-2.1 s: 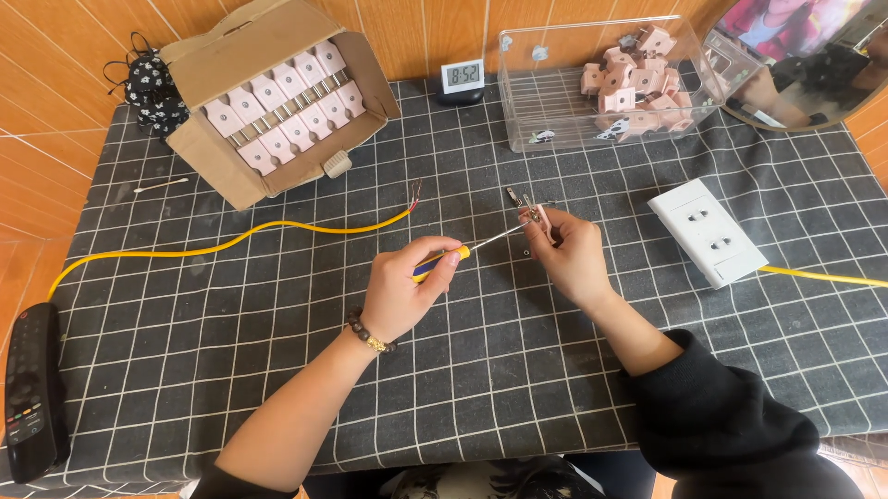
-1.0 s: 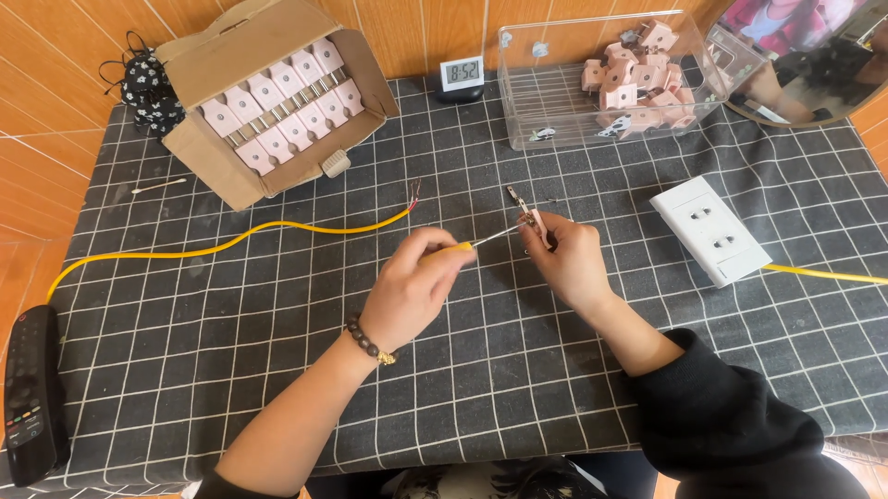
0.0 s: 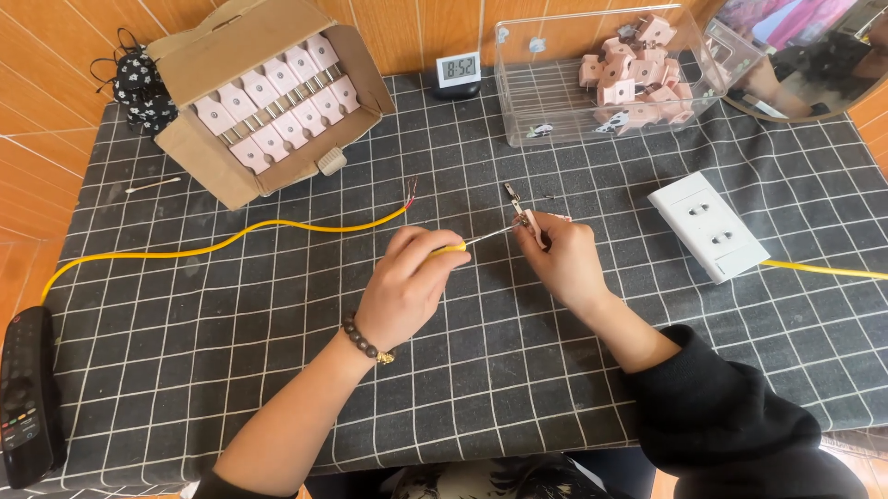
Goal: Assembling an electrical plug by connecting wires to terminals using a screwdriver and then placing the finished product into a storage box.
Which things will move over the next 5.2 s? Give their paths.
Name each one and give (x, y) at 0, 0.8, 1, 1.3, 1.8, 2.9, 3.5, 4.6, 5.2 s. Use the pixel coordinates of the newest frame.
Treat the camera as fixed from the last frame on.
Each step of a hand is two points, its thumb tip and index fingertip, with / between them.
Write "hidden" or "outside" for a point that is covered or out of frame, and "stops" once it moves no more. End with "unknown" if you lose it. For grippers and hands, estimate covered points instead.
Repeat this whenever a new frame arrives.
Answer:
yellow and blue screwdriver: (457, 247) (441, 240) (437, 235) (432, 233) (411, 251) (439, 290) (411, 220) (455, 252) (448, 249)
pink plug body with metal prongs: (531, 225) (545, 203) (541, 201) (540, 204) (494, 255) (484, 271) (511, 232) (527, 218) (525, 219)
left hand: (451, 259)/(469, 255) (432, 238)/(443, 229) (427, 238)/(439, 227) (439, 237)/(433, 218) (447, 252)/(449, 245) (458, 270)/(469, 264) (409, 229)/(402, 209) (452, 259)/(461, 241) (445, 250)/(451, 243)
right hand: (520, 230)/(524, 235) (546, 188)/(531, 207) (543, 187)/(527, 202) (543, 188)/(526, 200) (485, 249)/(470, 268) (470, 272)/(476, 294) (505, 226)/(496, 245) (518, 221)/(512, 239) (518, 225)/(514, 235)

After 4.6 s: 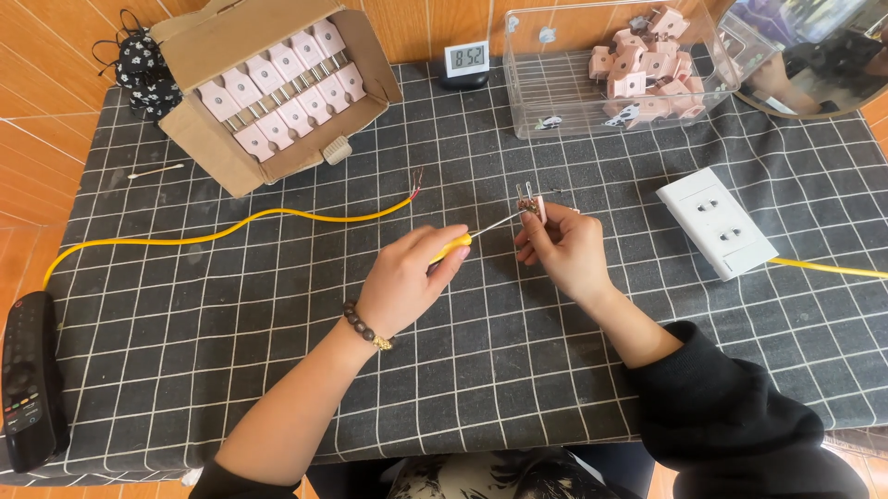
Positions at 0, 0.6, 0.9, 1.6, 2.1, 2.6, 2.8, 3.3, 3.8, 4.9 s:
yellow and blue screwdriver: (462, 241) (455, 239) (456, 243) (458, 239) (441, 224) (448, 217) (429, 230) stops
pink plug body with metal prongs: (534, 209) (532, 210) (529, 214) (532, 211) (573, 190) (511, 234) (511, 234) (507, 238) (510, 234) (505, 240)
pink plug cover: (564, 218) (564, 218) (564, 218) (564, 218) (564, 218) (492, 259) (485, 267) (478, 257) (488, 270) (469, 239)
left hand: (459, 249)/(468, 230) (452, 240)/(458, 232) (449, 245)/(454, 232) (453, 245)/(457, 231) (437, 232)/(444, 213) (469, 261)/(474, 240) (487, 292)/(487, 264) (494, 280)/(461, 247) (475, 267)/(479, 244) (475, 260)/(466, 226)
right hand: (525, 212)/(519, 230) (525, 216)/(520, 226) (522, 221)/(521, 235) (526, 221)/(521, 227) (567, 198)/(573, 205) (503, 240)/(496, 241) (503, 232)/(492, 239) (505, 232)/(483, 245) (511, 227)/(486, 235) (496, 234)/(480, 236)

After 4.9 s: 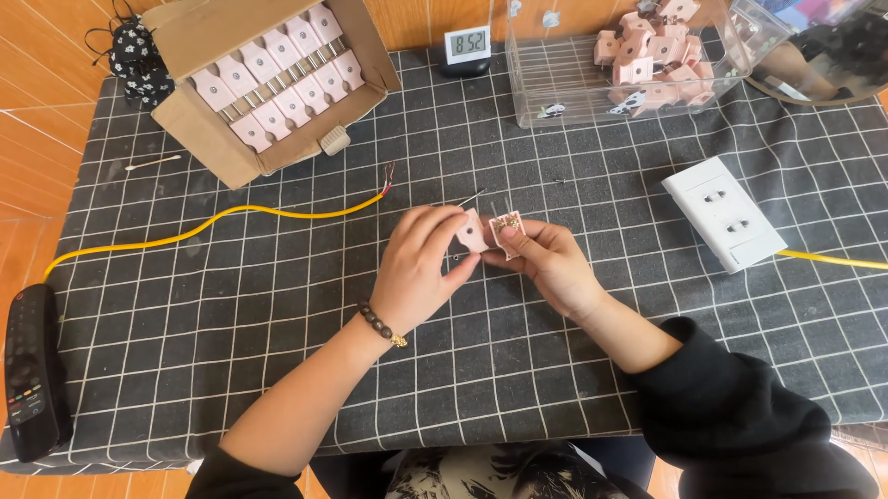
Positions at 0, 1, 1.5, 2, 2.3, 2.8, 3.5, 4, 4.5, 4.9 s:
pink plug body with metal prongs: (508, 231) (506, 230) (519, 212) (526, 208) (522, 208) (519, 208) (518, 205) (507, 211) (486, 234) (504, 216)
pink plug cover: (470, 231) (502, 230) (519, 212) (526, 209) (522, 209) (520, 210) (517, 209) (507, 215) (482, 235) (503, 218)
tiny metal nut: (457, 256) hidden hidden hidden hidden hidden hidden (480, 256) (479, 244) hidden
left hand: (477, 252)/(469, 217) (493, 263)/(501, 231) (454, 254)/(455, 246) (478, 272)/(489, 256) (478, 277)/(481, 269) (457, 271)/(463, 260) (467, 265)/(475, 256) (477, 259)/(480, 257) (474, 250)/(479, 243) (487, 256)/(496, 249)
right hand: (499, 225)/(483, 227) (489, 244)/(481, 225) (521, 228)/(525, 192) (522, 209)/(510, 203) (520, 213)/(513, 207) (509, 214)/(509, 208) (512, 218)/(511, 203) (502, 227)/(505, 217) (478, 256)/(478, 243) (507, 223)/(491, 226)

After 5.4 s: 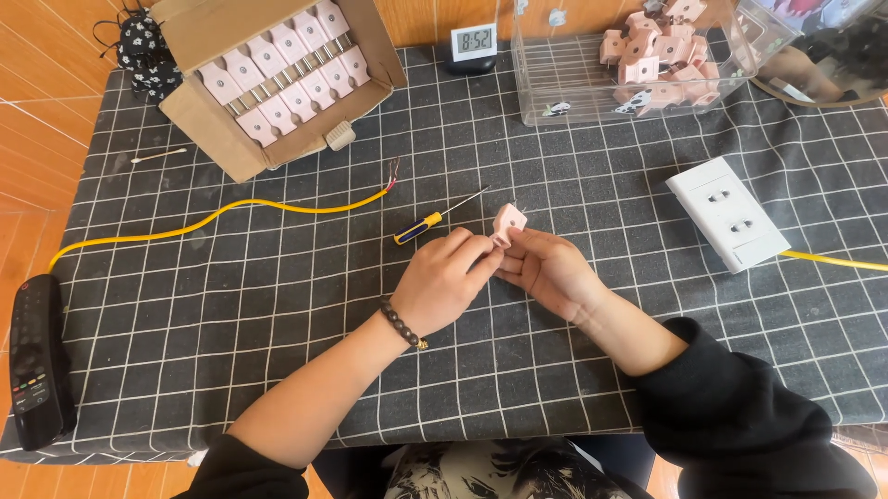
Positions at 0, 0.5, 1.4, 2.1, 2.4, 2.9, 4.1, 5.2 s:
pink plug body with metal prongs: (509, 223) (512, 225) (493, 232) (493, 228) (483, 235) (481, 235) (493, 252) (494, 255)
pink plug cover: (509, 223) (512, 225) (488, 234) (488, 230) (479, 236) (477, 237) (487, 253) (488, 256)
left hand: (490, 259)/(499, 255) (487, 267)/(484, 259) (476, 243)/(479, 236) (482, 242)/(469, 215) (485, 247)/(482, 218) (487, 248)/(484, 218) (495, 262)/(493, 225) (495, 270)/(499, 235)
right hand: (517, 226)/(493, 235) (515, 233)/(490, 233) (484, 257)/(491, 243) (486, 251)/(488, 238) (484, 252)/(483, 234) (482, 266)/(488, 217) (491, 243)/(490, 252) (493, 247)/(486, 255)

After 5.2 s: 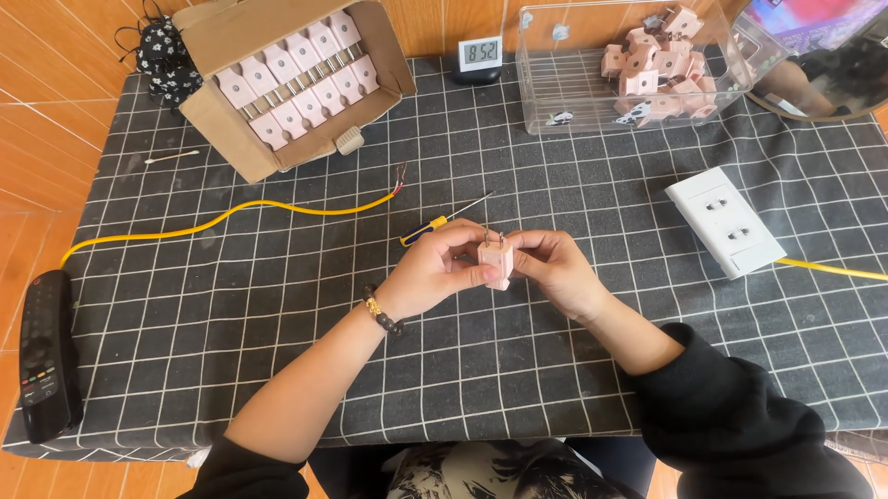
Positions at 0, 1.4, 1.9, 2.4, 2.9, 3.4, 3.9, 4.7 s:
yellow and blue screwdriver: (440, 222) (451, 197) (466, 223) (475, 222) (467, 232) stops
pink plug body with metal prongs: (497, 259) (557, 186) (546, 193) (546, 194) (541, 197) stops
pink plug cover: (491, 261) (556, 189) (545, 195) (542, 197) (536, 200) stops
left hand: (498, 274)/(502, 240) (413, 198)/(435, 189) (454, 234)/(447, 221) (465, 235)/(479, 224) (458, 232)/(462, 222) (461, 232)/(471, 219) (455, 226)/(462, 216) (462, 231)/(467, 216)
right hand: (496, 252)/(490, 259) (553, 198)/(553, 189) (540, 206)/(543, 195) (533, 213)/(550, 200) (531, 218)/(551, 200) stops

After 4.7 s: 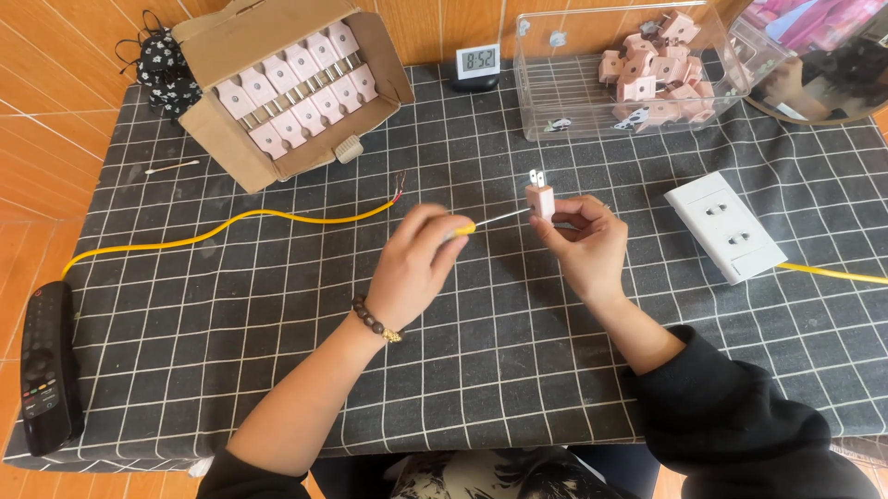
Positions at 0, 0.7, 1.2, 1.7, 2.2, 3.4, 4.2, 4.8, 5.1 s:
left hand: (464, 234)/(469, 219) (458, 232)/(465, 221) (460, 235)/(473, 234) (460, 237)/(472, 241) (460, 232)/(460, 208) (454, 231)/(459, 220) (447, 233)/(454, 203) (459, 236)/(481, 222) (453, 230)/(463, 209)

